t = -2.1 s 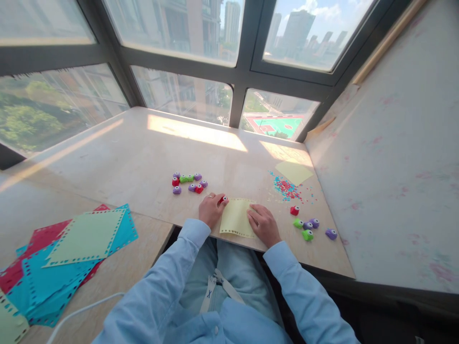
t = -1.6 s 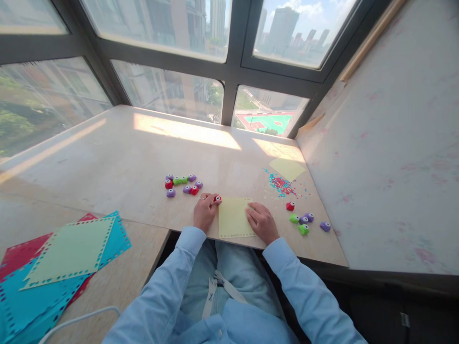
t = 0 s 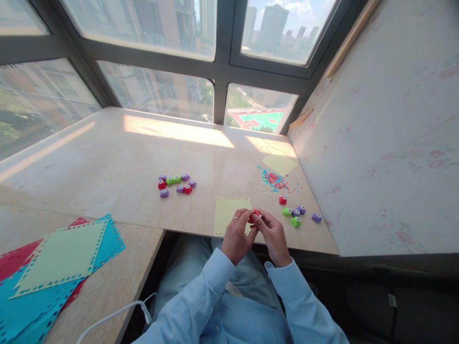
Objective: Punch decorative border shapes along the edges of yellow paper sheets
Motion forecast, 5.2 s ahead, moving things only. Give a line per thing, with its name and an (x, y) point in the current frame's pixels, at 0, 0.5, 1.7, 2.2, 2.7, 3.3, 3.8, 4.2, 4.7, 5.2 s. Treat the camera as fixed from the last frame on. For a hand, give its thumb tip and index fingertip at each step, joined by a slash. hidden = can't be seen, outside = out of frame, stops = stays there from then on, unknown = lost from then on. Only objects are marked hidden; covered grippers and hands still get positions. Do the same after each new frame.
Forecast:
red craft punch: (254, 217) (271, 222) (259, 201) (256, 201) (254, 199) stops
left hand: (254, 224)/(257, 213) (250, 217)/(252, 213) (243, 209)/(241, 201) (243, 210)/(243, 202) (243, 210)/(242, 203) (243, 210)/(242, 204) (242, 209)/(242, 204) (243, 212)/(242, 204) stops
right hand: (254, 215)/(252, 210) (277, 223)/(265, 213) (260, 204)/(257, 199) (257, 203)/(252, 198) (256, 201)/(249, 197) (253, 201)/(248, 196) (251, 198)/(248, 197) (254, 197)/(257, 196) (247, 198)/(255, 201) (247, 201)/(254, 204)

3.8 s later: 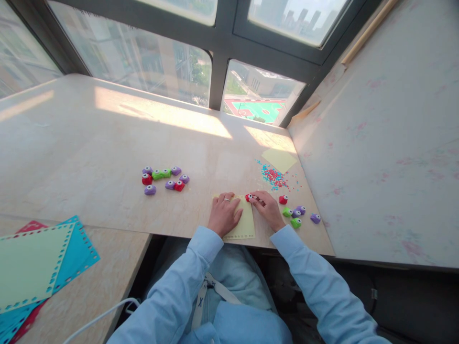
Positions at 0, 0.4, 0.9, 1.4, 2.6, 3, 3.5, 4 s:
right hand: (251, 198)/(248, 196) (255, 198)/(257, 195) (247, 197)/(255, 200) (246, 200)/(254, 203) (248, 201)/(251, 201) (246, 201)/(252, 199) (250, 194)/(253, 198) (256, 199)/(254, 194)

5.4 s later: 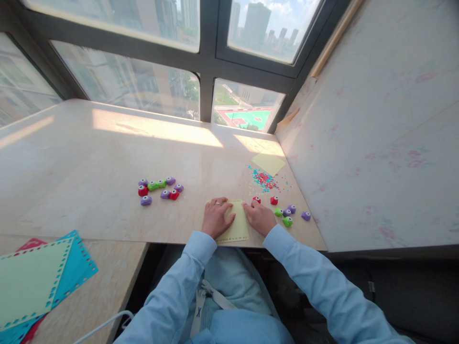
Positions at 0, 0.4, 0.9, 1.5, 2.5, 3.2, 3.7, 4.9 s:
red craft punch: (257, 200) (257, 200) (257, 200) (258, 197) hidden hidden (267, 199) (267, 199)
left hand: (233, 214)/(232, 207) (233, 213)/(233, 207) (233, 214)/(233, 207) (232, 213)/(232, 207) (233, 213)/(233, 207) (232, 213)/(233, 208) (225, 206)/(229, 206) (207, 204)/(210, 203)
right hand: (247, 211)/(244, 204) (250, 212)/(245, 205) (256, 214)/(254, 209) (254, 206)/(250, 200) (260, 205)/(257, 201) (261, 188)/(258, 187) (240, 216)/(236, 214) (244, 217)/(238, 214)

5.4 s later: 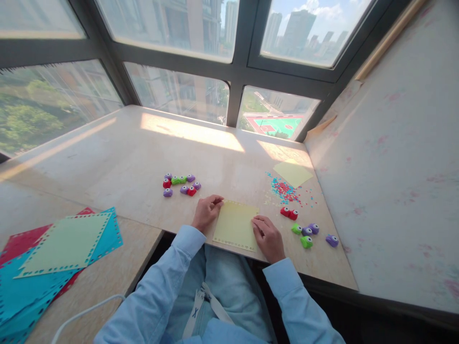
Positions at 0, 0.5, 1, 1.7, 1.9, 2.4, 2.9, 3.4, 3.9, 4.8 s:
yellow paper sheet with punched border: (236, 226) (236, 231) (236, 232) (236, 233) (236, 234) (234, 236) (232, 235) (241, 232) (245, 231) (248, 227)
left hand: (222, 203)/(224, 201) (224, 206)/(226, 203) (225, 207)/(227, 203) (226, 209)/(228, 210) (226, 209)/(227, 211) (225, 209)/(226, 212) (226, 211)/(227, 212) (226, 212)/(227, 214) (226, 212)/(227, 215) (218, 206)/(220, 209)
right hand: (256, 225)/(250, 221) (234, 214)/(235, 198) (227, 206)/(226, 197) (228, 206)/(227, 205) (228, 207)/(226, 207) (229, 209)/(233, 209) (227, 211)/(227, 215) (230, 214)/(228, 221) stops

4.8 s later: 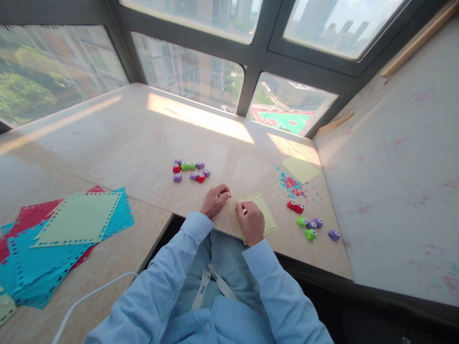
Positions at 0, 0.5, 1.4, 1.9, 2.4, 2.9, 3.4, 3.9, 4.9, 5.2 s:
red craft punch: (201, 178) (201, 178) (201, 178) (201, 178) (201, 178) (203, 180) (205, 181) (212, 186) (228, 200) (229, 201)
left hand: (228, 194)/(229, 197) (232, 183)/(233, 189) (253, 195)/(256, 183) (252, 217)/(257, 210) (235, 220)/(240, 212) (207, 186)/(211, 179) (205, 183)/(208, 174) (210, 189)/(217, 182) (227, 204)/(232, 198) (219, 200)/(223, 196)
right hand: (240, 203)/(237, 210) (261, 216)/(256, 211) (264, 217)/(260, 212) (250, 225)/(248, 219) (266, 224)/(264, 218) (263, 226)/(261, 220) (262, 226)/(261, 220) (263, 226)/(261, 220) (250, 242)/(248, 234) (256, 241)/(250, 236)

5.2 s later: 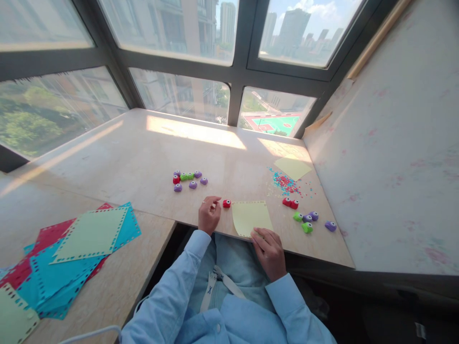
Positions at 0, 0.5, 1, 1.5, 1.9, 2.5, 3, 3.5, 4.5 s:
left hand: (218, 204)/(221, 200) (244, 217)/(242, 216) (245, 217)/(244, 215) (225, 204)/(231, 200) (228, 204)/(232, 201) (231, 203)/(232, 198) (231, 206)/(232, 199) (232, 202)/(231, 199) (231, 193)/(229, 195)
right hand: (255, 239)/(249, 235) (253, 245)/(253, 233) (270, 218)/(267, 216) (266, 212)/(263, 212) (263, 212)/(259, 212) (254, 214)/(251, 206) (249, 216)/(245, 209) (249, 216)/(245, 209) (256, 211)/(252, 202)

